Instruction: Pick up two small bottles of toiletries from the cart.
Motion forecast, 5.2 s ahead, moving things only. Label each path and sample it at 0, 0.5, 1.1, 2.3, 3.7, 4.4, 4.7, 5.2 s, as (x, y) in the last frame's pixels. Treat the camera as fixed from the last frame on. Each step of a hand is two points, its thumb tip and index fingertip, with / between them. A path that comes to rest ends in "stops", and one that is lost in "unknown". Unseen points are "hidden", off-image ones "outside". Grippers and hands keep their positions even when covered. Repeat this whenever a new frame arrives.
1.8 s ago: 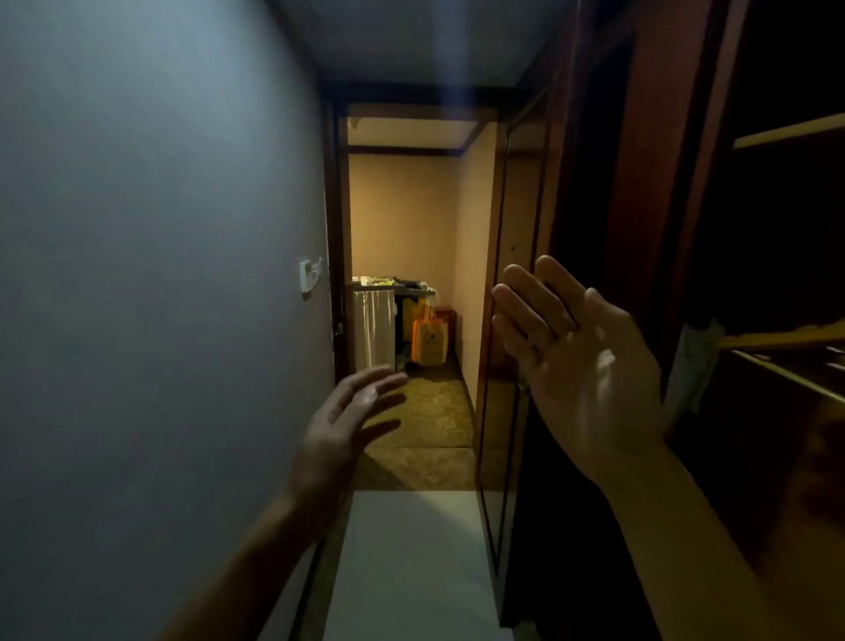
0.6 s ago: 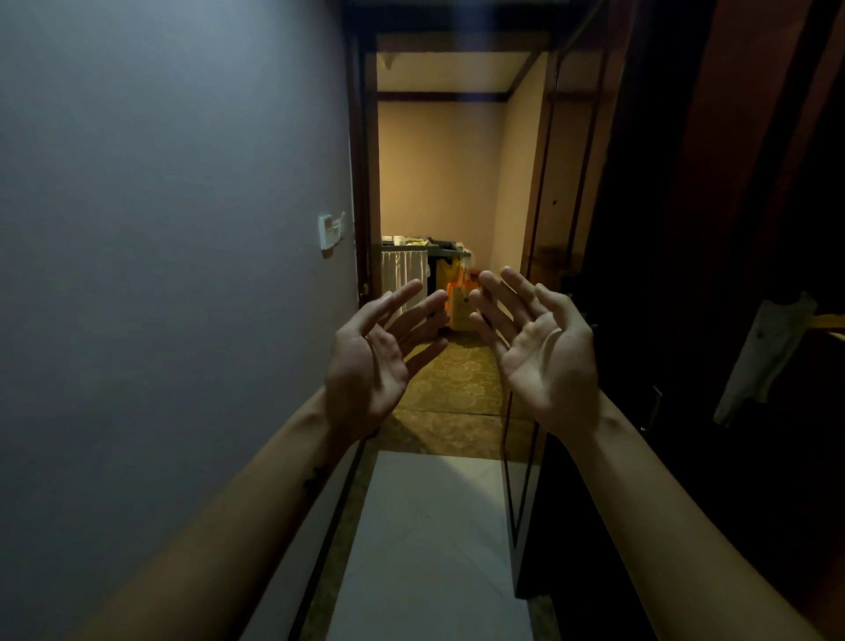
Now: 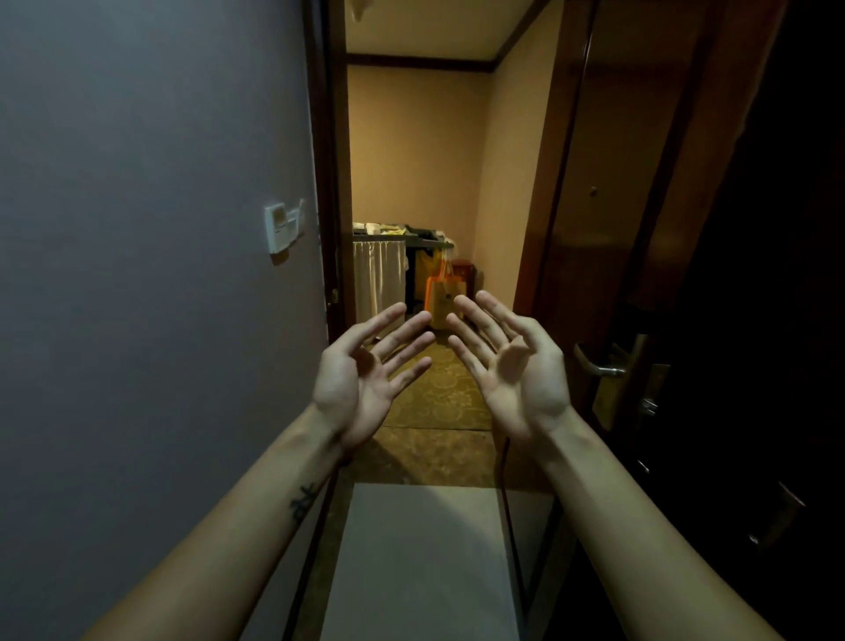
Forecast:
left hand: (375, 321)/(405, 308) (362, 250)/(382, 246) (413, 231)/(425, 232) (392, 208)/(398, 210) (351, 202)/(356, 202) (342, 204)/(346, 206) (345, 210)/(348, 213) (344, 219)/(348, 222)
right hand: (507, 311)/(477, 294) (446, 252)/(432, 244) (462, 236)/(453, 232) (426, 209)/(421, 209) (373, 202)/(369, 202) (362, 208)/(360, 207) (361, 215)/(359, 214) (356, 222)/(353, 221)

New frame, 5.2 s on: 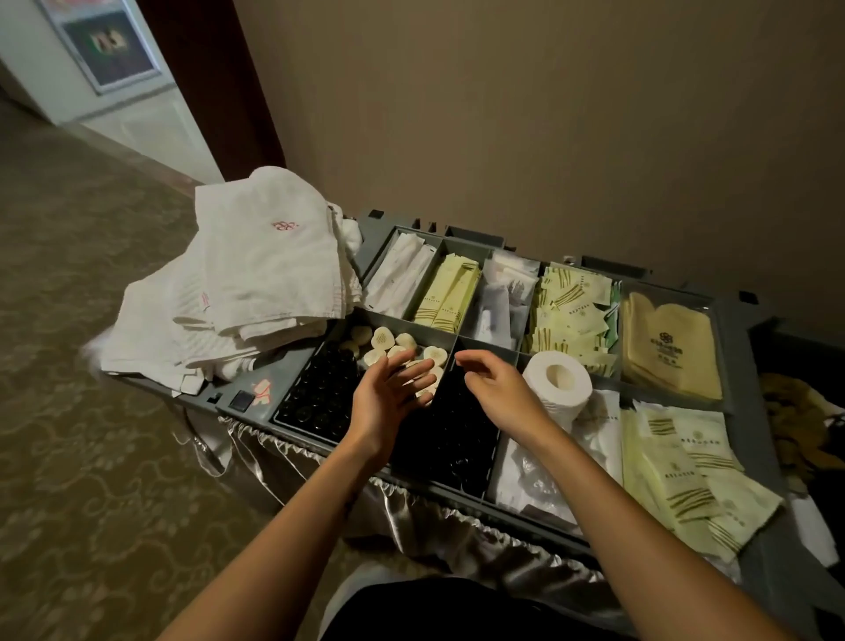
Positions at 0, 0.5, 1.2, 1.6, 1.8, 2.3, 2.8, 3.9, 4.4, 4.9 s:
small dark bottle with white label: hidden hidden hidden (442, 335) (432, 329) (371, 326) (370, 339) (384, 312) (453, 368) (643, 597)
small dark bottle with beige label: hidden hidden hidden hidden hidden hidden (397, 365) (408, 332) (473, 389) outside
left hand: (388, 360)/(418, 358) (389, 352)/(414, 353) (407, 336)/(428, 339) (421, 342)/(437, 334) (423, 339)/(430, 335) (365, 338)/(373, 333) (361, 351)/(370, 347) (375, 325)/(388, 325) (435, 375)/(454, 375) (625, 625)/(648, 631)
right hand: (467, 374)/(452, 356) (455, 379)/(444, 359) (450, 377)/(445, 360) (465, 321)/(461, 305) (452, 314)/(450, 299) (412, 363)/(404, 342) (402, 397)/(395, 375) (432, 309)/(432, 304) (498, 371)/(498, 361) outside/(732, 640)

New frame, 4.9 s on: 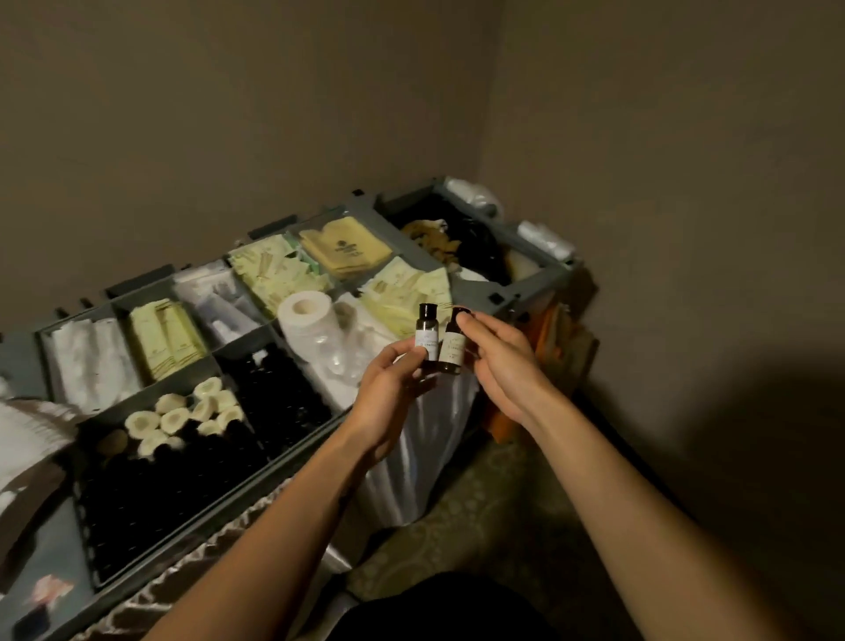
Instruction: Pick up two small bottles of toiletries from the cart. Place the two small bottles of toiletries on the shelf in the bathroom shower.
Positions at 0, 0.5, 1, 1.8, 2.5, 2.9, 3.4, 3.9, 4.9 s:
small dark bottle with white label: (426, 337) (788, 439) outside outside hidden hidden hidden hidden hidden
small dark bottle with beige label: (453, 344) outside outside outside hidden hidden hidden hidden hidden
left hand: (431, 354)/(441, 349) (786, 452)/(798, 445) outside outside unknown
right hand: (466, 322)/(459, 313) outside outside unknown

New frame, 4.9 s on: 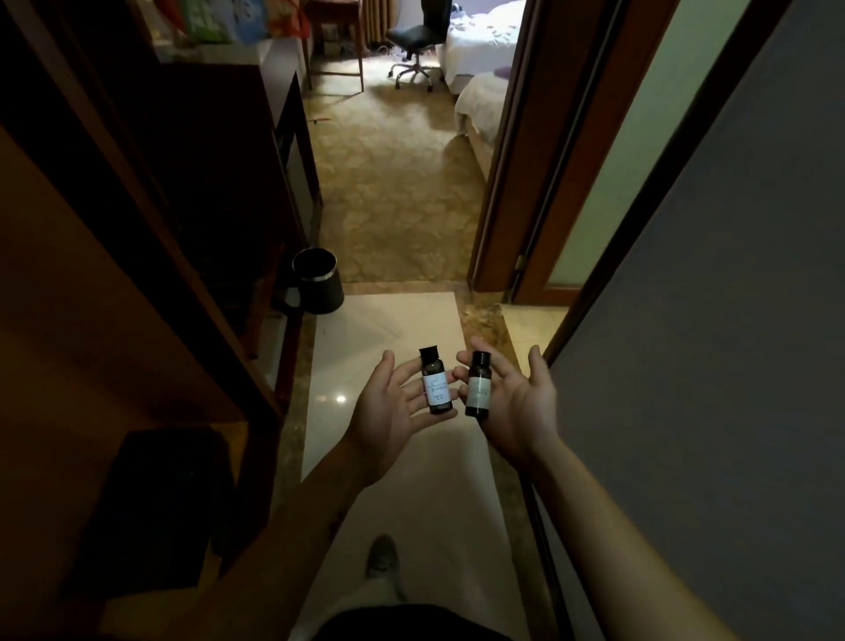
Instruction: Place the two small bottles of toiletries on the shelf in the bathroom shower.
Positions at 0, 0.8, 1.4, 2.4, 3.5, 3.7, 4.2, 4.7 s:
small dark bottle with white label: (436, 382) (458, 167) (529, 126) (672, 116) outside outside outside outside
small dark bottle with beige label: (478, 386) (483, 174) (549, 133) (683, 126) outside outside outside outside
left hand: (391, 353)/(429, 359) (438, 147)/(460, 160) (513, 104)/(528, 124) (670, 92)/(679, 118) outside outside outside outside
right hand: (528, 343)/(466, 341) (517, 151)/(480, 152) (581, 117)/(551, 117) (719, 120)/(698, 114) outside outside outside outside

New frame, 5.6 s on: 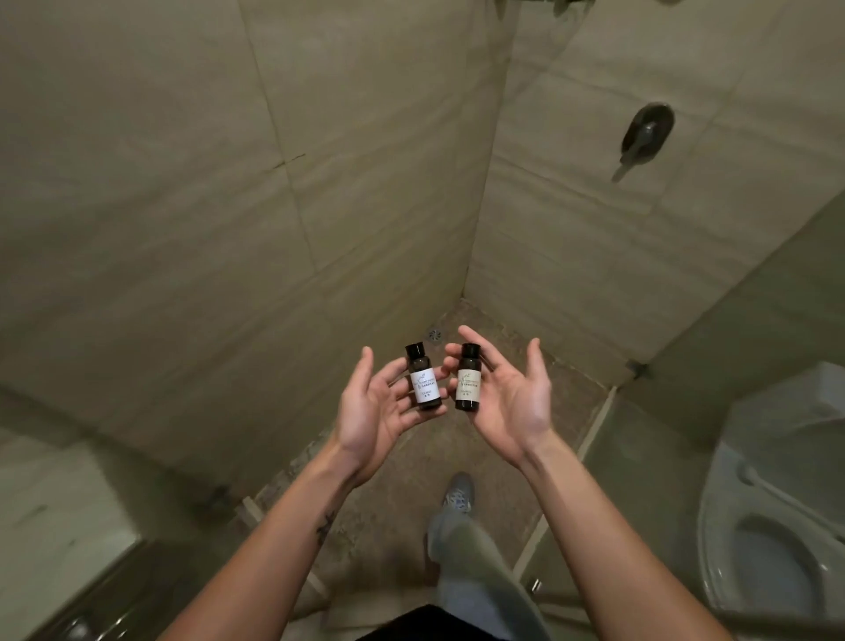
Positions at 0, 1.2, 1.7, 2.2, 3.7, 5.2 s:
small dark bottle with white label: (422, 378) (453, 147) (474, 106) (526, 33) outside outside
small dark bottle with beige label: (467, 378) (476, 147) (496, 107) (548, 36) outside outside
left hand: (372, 349)/(425, 362) (427, 121)/(453, 145) (454, 76)/(477, 102) (514, 8)/(524, 32) outside outside
right hand: (529, 339)/(458, 337) (512, 125)/(473, 129) (530, 85)/(497, 86) (569, 14)/(545, 16) outside outside

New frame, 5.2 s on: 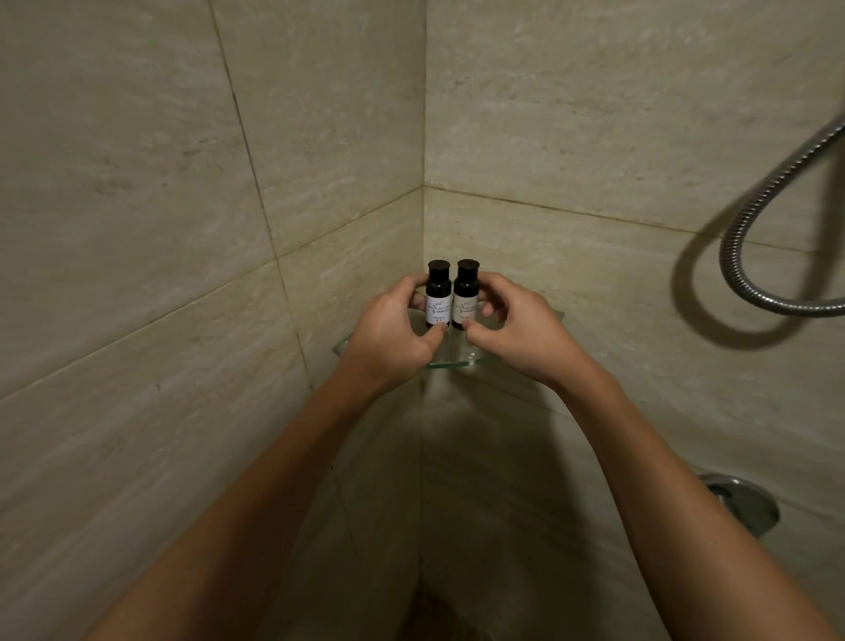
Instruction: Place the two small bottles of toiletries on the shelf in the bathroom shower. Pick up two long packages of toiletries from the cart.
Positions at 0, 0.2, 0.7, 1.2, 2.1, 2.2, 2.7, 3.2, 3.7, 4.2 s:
left hand: (440, 323)/(430, 275) (440, 322)/(429, 276) (446, 322)/(430, 275) (416, 311)/(412, 271) (560, 500)/(580, 457) (579, 551)/(603, 510) outside unknown
right hand: (467, 323)/(462, 279) (468, 324)/(464, 277) (465, 324)/(463, 277) (519, 303)/(526, 257) (675, 570)/(683, 486) outside/(725, 558) outside unknown

